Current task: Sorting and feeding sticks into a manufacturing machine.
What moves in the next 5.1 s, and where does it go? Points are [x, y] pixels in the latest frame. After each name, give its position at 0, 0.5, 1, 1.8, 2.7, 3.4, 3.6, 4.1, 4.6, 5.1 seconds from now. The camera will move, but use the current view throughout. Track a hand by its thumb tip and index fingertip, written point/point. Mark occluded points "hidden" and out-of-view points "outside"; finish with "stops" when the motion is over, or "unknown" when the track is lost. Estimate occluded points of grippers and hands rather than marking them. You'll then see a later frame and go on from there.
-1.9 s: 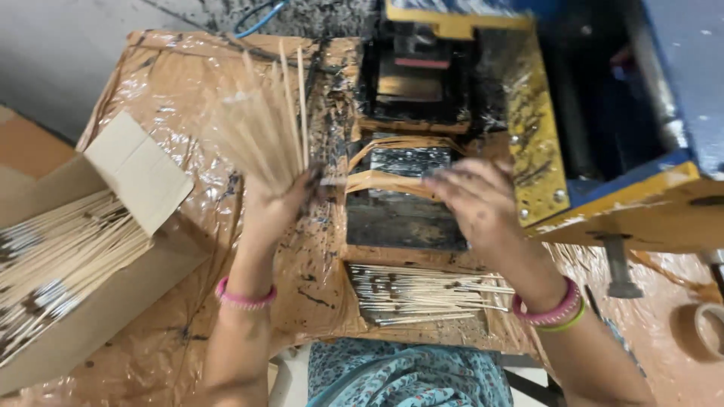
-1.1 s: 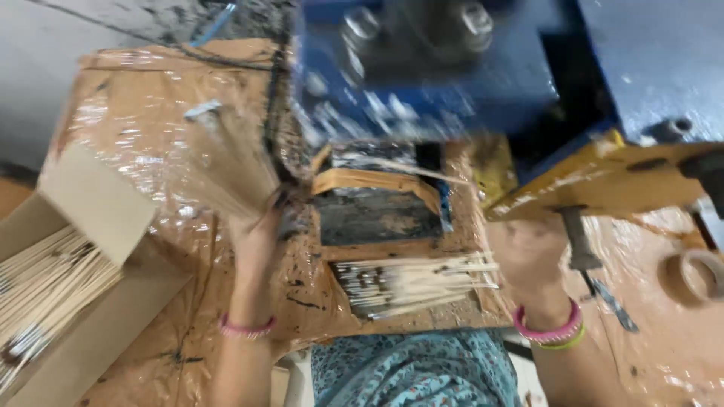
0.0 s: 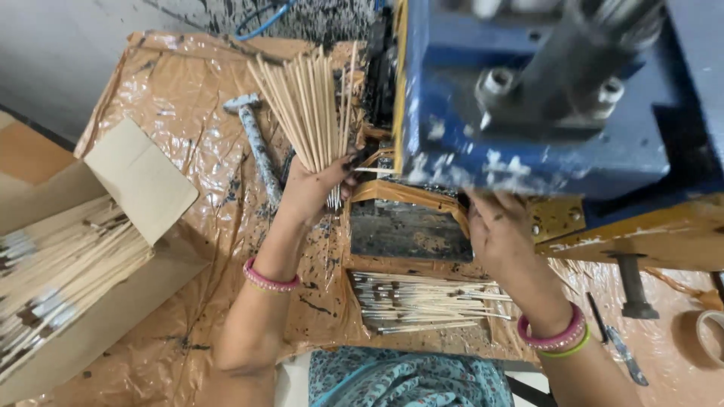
bundle of wooden brush sticks: [313, 122] [276, 239] [326, 234] [318, 112] [316, 138] [300, 119] [268, 189] [305, 182] [320, 122] [275, 231]
wooden brush stick: [382, 171] [513, 286] hidden hidden hidden hidden hidden hidden hidden hidden
wooden brush stick: hidden hidden [429, 245] [378, 161] hidden hidden hidden hidden hidden hidden
wooden brush stick: hidden hidden hidden hidden [414, 195] [408, 162] [517, 302] hidden hidden hidden
wooden brush stick: hidden hidden hidden hidden hidden hidden hidden [404, 229] [389, 171] [507, 300]
left hand: [347, 160]/[351, 150] [308, 253]/[303, 239] [346, 265]/[350, 249] [353, 158]/[358, 147] [347, 185]/[354, 170] [340, 164]/[342, 147] [311, 216]/[315, 209] [327, 224]/[341, 204] [352, 159]/[357, 150] [303, 245]/[300, 226]
right hand: [478, 210]/[470, 193] [570, 246]/[572, 242] [457, 255]/[455, 237] [480, 192]/[476, 189] [481, 210]/[469, 197] [483, 194]/[472, 178] [584, 248]/[590, 247] [471, 236]/[461, 226] [480, 201]/[469, 187] [575, 252]/[573, 249]

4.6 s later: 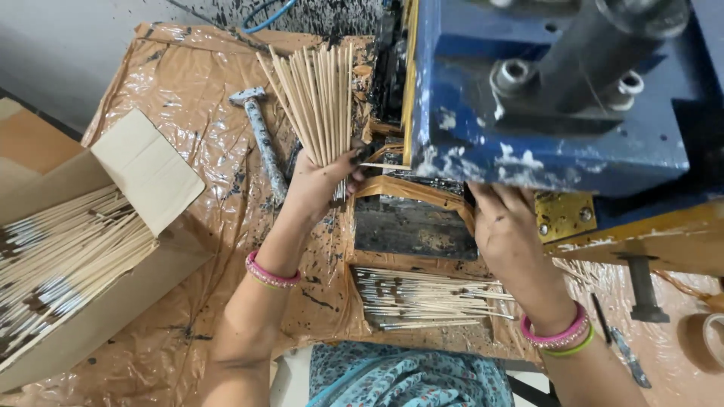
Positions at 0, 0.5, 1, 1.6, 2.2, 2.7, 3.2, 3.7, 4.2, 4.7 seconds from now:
bundle of wooden brush sticks: [319, 113] [271, 225] [320, 211] [313, 110] [306, 227] [277, 104] [314, 112] [214, 214] [302, 137] [307, 117]
wooden brush stick: [390, 166] [508, 303] hidden hidden hidden hidden hidden hidden hidden hidden
wooden brush stick: hidden hidden [414, 237] [379, 160] [494, 306] hidden hidden hidden hidden hidden
wooden brush stick: hidden hidden hidden hidden [372, 228] [383, 165] [369, 162] [504, 294] hidden hidden
wooden brush stick: hidden hidden hidden hidden hidden hidden hidden hidden [405, 200] [369, 167]
left hand: [352, 154]/[357, 144] [300, 240]/[297, 220] [339, 249]/[349, 239] [348, 153]/[357, 140] [328, 262]/[336, 248] [322, 150]/[328, 143] [347, 150]/[349, 148] [280, 235]/[278, 225] [337, 182]/[341, 169] [340, 156]/[347, 148]
right hand: [484, 201]/[472, 186] [580, 257]/[578, 254] [459, 244]/[454, 227] [484, 203]/[476, 196] [540, 281]/[545, 278] [454, 192]/[440, 181] [478, 204]/[471, 194] [562, 278]/[565, 268] [476, 229]/[466, 214] [473, 208]/[465, 203]

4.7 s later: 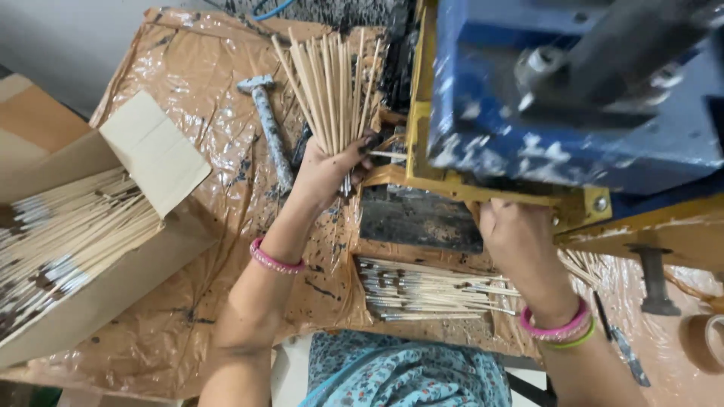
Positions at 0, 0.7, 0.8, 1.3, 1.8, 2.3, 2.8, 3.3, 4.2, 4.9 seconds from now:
bundle of wooden brush sticks: [333, 102] [365, 259] [394, 266] [333, 84] [326, 120] [391, 237] [269, 220] [426, 280] [326, 79] [273, 124]
wooden brush stick: hidden hidden [449, 260] [427, 153] [433, 171] hidden hidden hidden hidden hidden
wooden brush stick: hidden hidden hidden hidden hidden hidden hidden [510, 254] [429, 143] [442, 170]
left hand: [362, 142]/[370, 135] [353, 268]/[346, 268] [376, 273]/[369, 267] [365, 136]/[374, 126] [358, 165]/[364, 150] [374, 270]/[383, 241] [309, 217]/[313, 206] [382, 278]/[382, 266] [364, 127]/[374, 120] [312, 164]/[319, 151]
right hand: [491, 200]/[483, 195] [505, 275]/[510, 241] [482, 264]/[483, 236] [490, 182]/[474, 159] [509, 212]/[505, 194] [511, 270]/[510, 253] [464, 272]/[466, 226] [496, 261]/[493, 245] [492, 181]/[486, 144] [519, 212]/[515, 189]

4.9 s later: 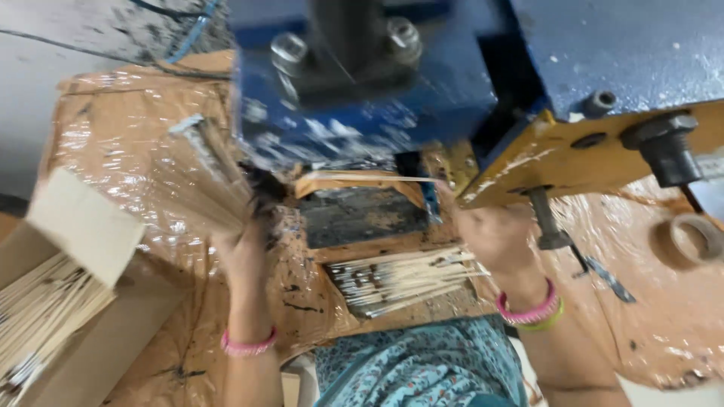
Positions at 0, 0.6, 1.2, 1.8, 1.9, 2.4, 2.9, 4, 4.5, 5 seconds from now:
bundle of wooden brush sticks: [204, 187] [314, 235] [237, 132] [187, 244] [239, 261] [228, 122] [253, 121] [243, 127] [234, 135] [318, 244]
wooden brush stick: hidden [395, 246] [310, 171] [487, 252] hidden hidden hidden hidden hidden hidden
wooden brush stick: hidden hidden hidden hidden [316, 221] [333, 157] [319, 164] hidden hidden hidden
wooden brush stick: hidden hidden hidden hidden hidden hidden hidden [347, 161] [306, 164] hidden
left hand: [256, 210]/[257, 196] [325, 267]/[327, 253] [287, 168]/[291, 155] [250, 244]/[253, 244] [280, 256]/[283, 255] [275, 161]/[281, 155] [299, 158]/[304, 153] [291, 160]/[296, 154] [282, 169]/[286, 158] [318, 267]/[325, 253]
right hand: [457, 193]/[444, 174] [444, 243]/[433, 235] [424, 183]/[410, 168] [528, 214]/[536, 202] [496, 231]/[496, 222] [414, 160]/[384, 146] [429, 174]/[428, 175] [414, 168]/[391, 152] [423, 166]/[420, 162] [479, 236]/[478, 216]

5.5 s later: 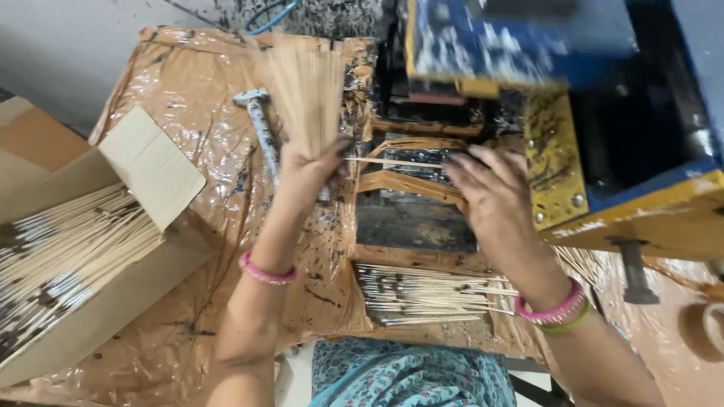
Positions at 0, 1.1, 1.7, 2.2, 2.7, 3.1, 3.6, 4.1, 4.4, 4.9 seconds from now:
bundle of wooden brush sticks: [305, 104] [394, 299] [336, 90] [301, 111] [388, 254] [308, 93] [305, 108] [255, 264] [328, 183] [309, 106]
wooden brush stick: hidden hidden hidden hidden [434, 253] [400, 162] [357, 158] hidden hidden hidden
wooden brush stick: hidden hidden hidden hidden hidden hidden hidden [333, 214] [415, 219] [364, 161]
left hand: [341, 148]/[345, 147] [356, 290]/[351, 284] [358, 131]/[361, 138] [337, 152]/[342, 147] [356, 258]/[368, 251] [346, 141]/[348, 143] [338, 152]/[342, 157] [297, 258]/[303, 253] [346, 217]/[350, 209] [344, 151]/[355, 145]
right hand: [465, 186]/[444, 167] [458, 268]/[454, 234] [480, 184]/[464, 160] [506, 189]/[491, 181] [468, 263]/[465, 232] [466, 187]/[449, 167] [477, 189]/[474, 182] [511, 260]/[521, 232] [469, 231]/[468, 215] [471, 199]/[456, 181]

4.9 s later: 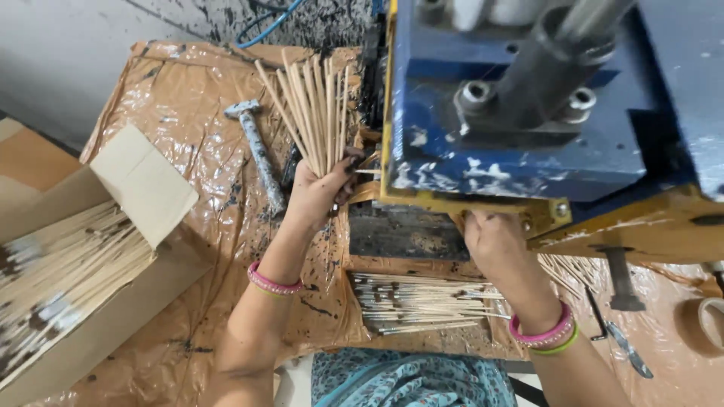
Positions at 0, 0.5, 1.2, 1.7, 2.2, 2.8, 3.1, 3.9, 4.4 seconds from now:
bundle of wooden brush sticks: [313, 119] [227, 212] [297, 111] [324, 116] [264, 283] [287, 106] [319, 117] [400, 286] [331, 113]
wooden brush stick: [368, 172] [517, 284] hidden hidden hidden hidden hidden hidden hidden
wooden brush stick: hidden hidden [390, 172] [370, 166] [506, 290] hidden hidden hidden hidden
wooden brush stick: hidden hidden hidden hidden hidden [390, 163] [371, 168] hidden hidden
wooden brush stick: hidden hidden hidden hidden hidden [335, 105] [355, 118] [428, 262] [414, 169]
left hand: [347, 162]/[358, 156] [283, 224]/[282, 214] [328, 170]/[332, 166] [352, 163]/[350, 176] [306, 276]/[312, 278] [330, 160]/[337, 159] [351, 158]/[351, 165] [370, 280]/[362, 277] [357, 162]/[358, 164]
right hand: [473, 208]/[458, 190] [572, 256]/[576, 247] [465, 197]/[443, 177] [474, 199]/[469, 199] [517, 277]/[523, 257] [468, 183]/[442, 166] [481, 207]/[476, 209] [470, 274]/[463, 250] [474, 184]/[458, 167]

